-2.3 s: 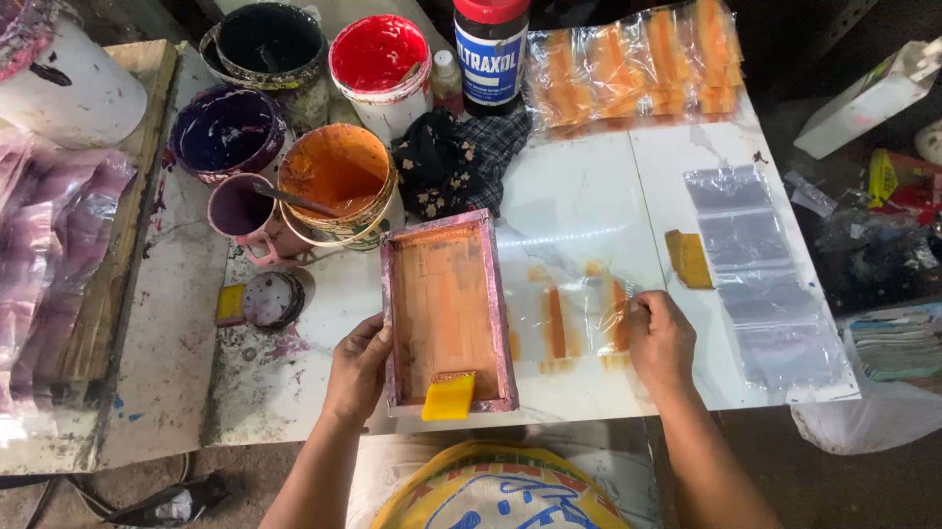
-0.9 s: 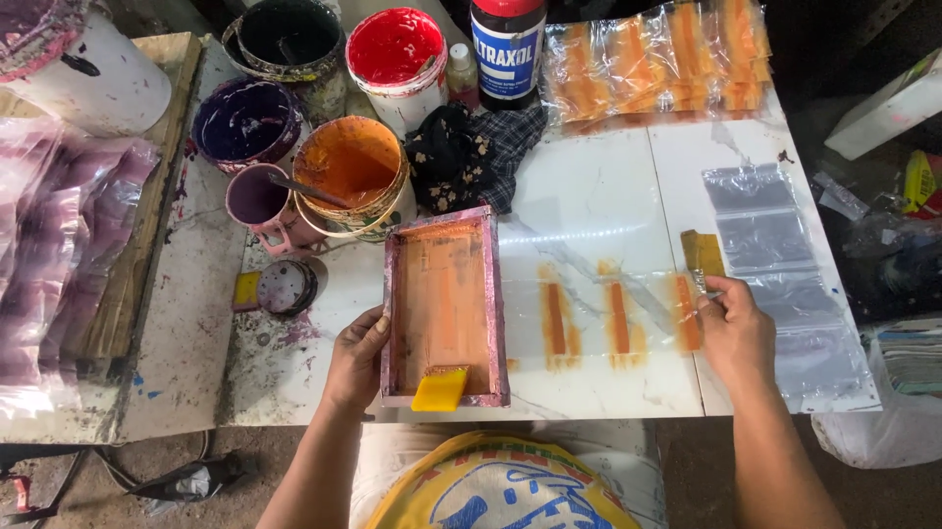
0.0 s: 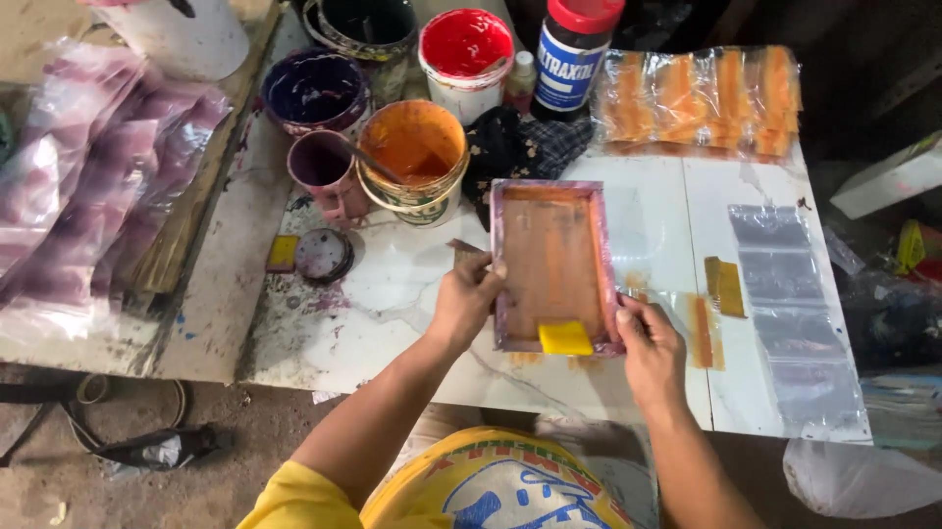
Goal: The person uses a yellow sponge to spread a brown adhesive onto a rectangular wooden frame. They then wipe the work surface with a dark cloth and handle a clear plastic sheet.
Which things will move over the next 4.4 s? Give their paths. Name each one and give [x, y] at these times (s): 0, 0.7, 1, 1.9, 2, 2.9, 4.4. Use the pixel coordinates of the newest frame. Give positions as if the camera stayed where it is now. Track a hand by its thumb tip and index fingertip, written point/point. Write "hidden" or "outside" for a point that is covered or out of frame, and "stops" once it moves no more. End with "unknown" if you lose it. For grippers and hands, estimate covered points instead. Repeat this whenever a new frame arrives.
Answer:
rectangular wooden screen frame: [553, 266] [539, 311] [516, 311] [533, 310] stops
yellow sponge squeegee: [565, 338] [565, 338] [565, 338] [565, 338] [565, 338] [565, 338] [505, 330]
left hand: [508, 268]/[499, 259] [485, 324]/[481, 296] [460, 325]/[463, 301] [476, 319]/[476, 296] [476, 318]/[476, 297] [480, 324]/[481, 299] [510, 401]/[488, 319]
right hand: [623, 310]/[622, 299] [595, 366]/[599, 351] [567, 373]/[567, 349] [582, 368]/[588, 344] [581, 368]/[587, 344] [577, 364]/[587, 344] [548, 353]/[549, 347]

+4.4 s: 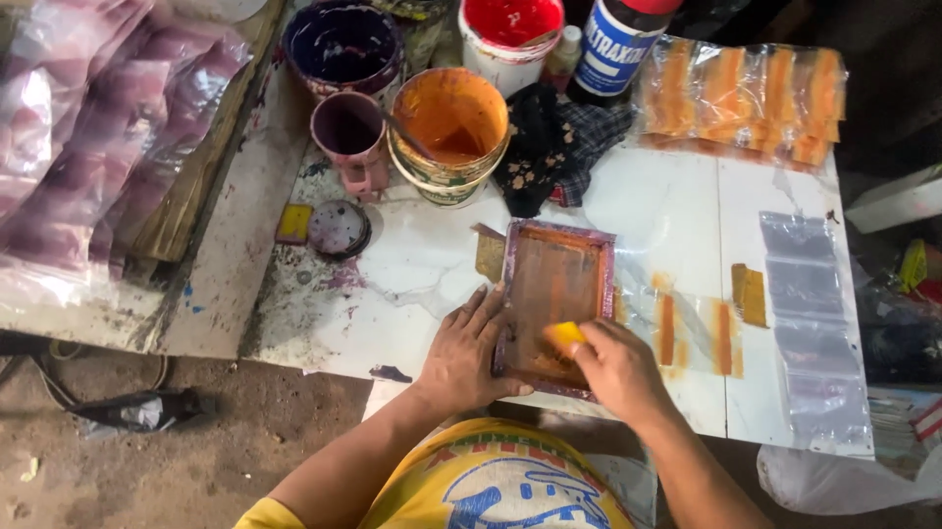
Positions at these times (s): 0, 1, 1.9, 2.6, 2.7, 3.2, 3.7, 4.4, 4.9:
yellow sponge squeegee: [565, 338] [581, 283] [573, 251] [558, 339] [576, 298] [568, 277] [558, 273] [573, 275] [571, 261]
right hand: [569, 349]/[570, 343] [583, 294]/[593, 294] [577, 256]/[574, 257] [556, 349]/[563, 349] [572, 299]/[577, 310] [568, 290]/[573, 284] [567, 278]/[562, 273] [571, 280]/[579, 279] [573, 270]/[583, 265]

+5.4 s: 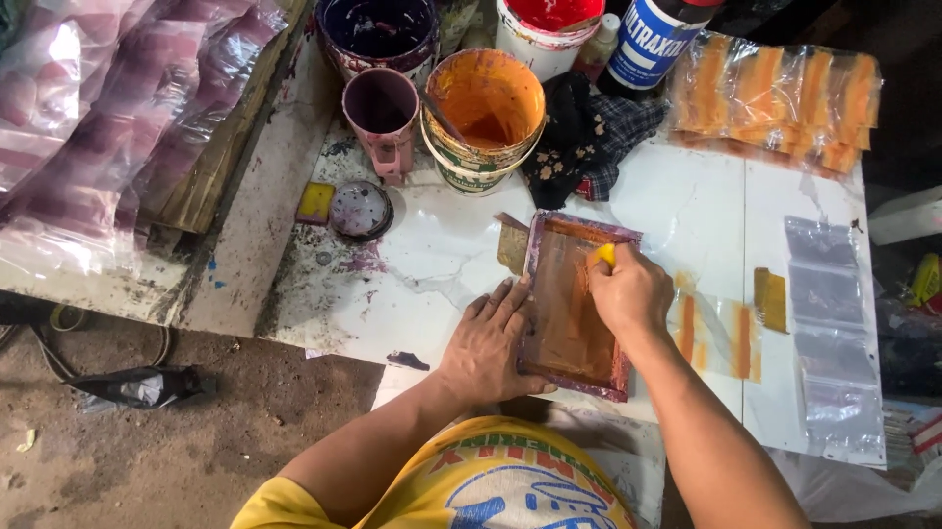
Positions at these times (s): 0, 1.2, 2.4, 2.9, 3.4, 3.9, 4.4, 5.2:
yellow sponge squeegee: [603, 256] [570, 352] [587, 276] [589, 239] [556, 334] [585, 279] [589, 264] [589, 295]
right hand: [602, 264]/[613, 266] [576, 364]/[574, 360] [587, 291]/[592, 287] [599, 251]/[602, 247] [570, 341]/[562, 337] [584, 286]/[593, 287] [588, 273]/[597, 269] [602, 301]/[599, 302]

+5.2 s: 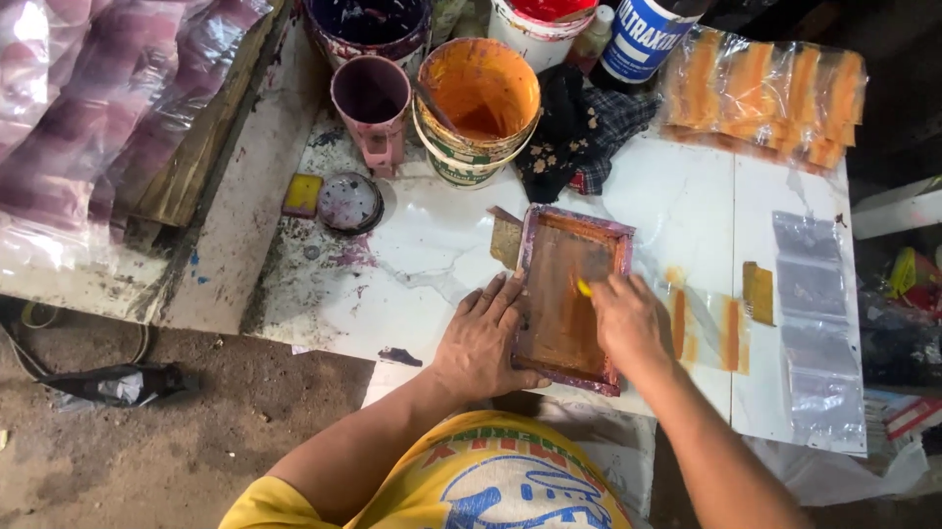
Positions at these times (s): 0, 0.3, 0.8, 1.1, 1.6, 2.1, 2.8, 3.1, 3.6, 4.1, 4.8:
yellow sponge squeegee: [584, 288] [572, 353] [585, 254] [584, 247] [563, 299] [592, 271] [577, 250] [573, 236] [534, 341] [590, 240] [565, 304]
right hand: [597, 294]/[594, 295] [581, 362]/[577, 350] [584, 261]/[594, 262] [587, 256]/[591, 251] [573, 305]/[567, 300] [598, 274]/[606, 277] [586, 261]/[584, 252] [581, 253]/[581, 240] [545, 346]/[536, 345] [597, 250]/[598, 242] [572, 311]/[569, 310]

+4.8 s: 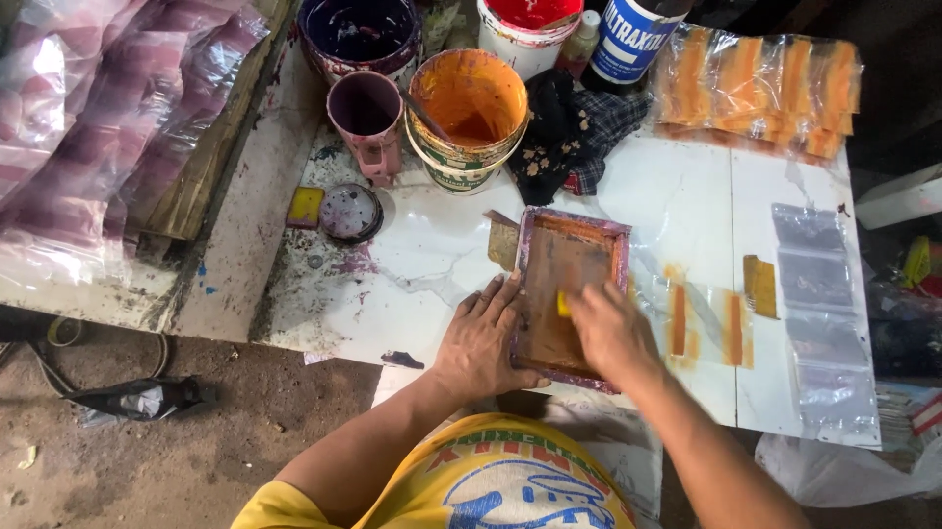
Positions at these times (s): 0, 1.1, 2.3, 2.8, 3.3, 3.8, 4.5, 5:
yellow sponge squeegee: [565, 303] [575, 259] [565, 334] [572, 278] [579, 231] [557, 368] [580, 259] [570, 248]
right hand: [572, 309]/[570, 308] [576, 273]/[580, 265] [567, 345]/[567, 348] [575, 285]/[580, 277] [585, 240]/[582, 233] [574, 373]/[557, 359] [582, 266]/[587, 260] [577, 258]/[574, 250]

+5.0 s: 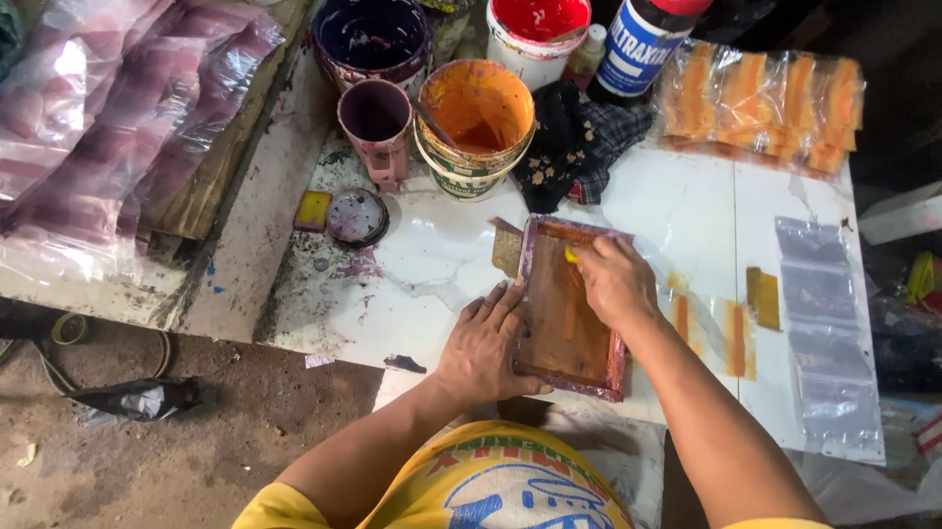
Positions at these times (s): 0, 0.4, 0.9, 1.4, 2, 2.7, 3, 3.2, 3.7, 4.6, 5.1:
yellow sponge squeegee: [573, 254] [561, 361] [576, 262] [566, 236] [539, 366] [572, 277] [583, 241] [574, 241] [554, 372] [561, 366] [561, 366]
clear plastic sheet with orange stripes: [695, 329] [695, 329] [695, 329] [695, 329] [695, 329] [695, 329] [695, 329] [695, 329] [695, 329] [799, 288] [817, 290]
left hand: [547, 387]/[526, 302] [542, 391]/[524, 303] [544, 388]/[525, 302] [541, 388]/[526, 301] [536, 381]/[527, 298] [540, 385]/[523, 301] [540, 386]/[524, 302] [536, 386]/[523, 301] [542, 389]/[522, 302] [521, 291]/[491, 263] [533, 293]/[505, 281]
right hand: [579, 264]/[576, 256] [569, 371]/[564, 367] [577, 272]/[583, 263] [576, 246]/[572, 235] [551, 365]/[541, 363] [571, 284]/[579, 281] [591, 251]/[587, 240] [584, 249]/[578, 240] [565, 380]/[553, 366] [737, 359]/[754, 346] [741, 360]/[744, 361]

